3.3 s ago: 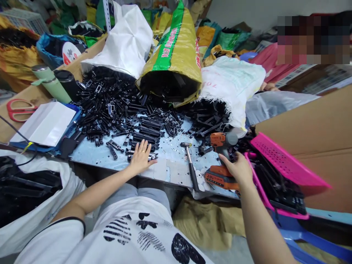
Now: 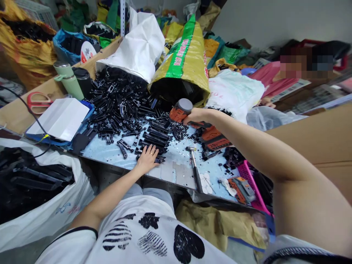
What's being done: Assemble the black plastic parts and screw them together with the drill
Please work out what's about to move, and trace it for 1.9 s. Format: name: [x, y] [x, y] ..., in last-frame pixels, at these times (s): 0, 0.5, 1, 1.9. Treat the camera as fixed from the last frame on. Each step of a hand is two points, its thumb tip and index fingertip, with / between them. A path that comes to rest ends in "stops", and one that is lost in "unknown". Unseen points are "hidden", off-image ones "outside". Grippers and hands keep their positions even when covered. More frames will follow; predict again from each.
orange and gray cordless drill: [197, 123] [200, 128] [197, 136] hidden
right hand: [184, 125]/[186, 124] [189, 130]/[190, 129] [187, 141]/[187, 140] unknown

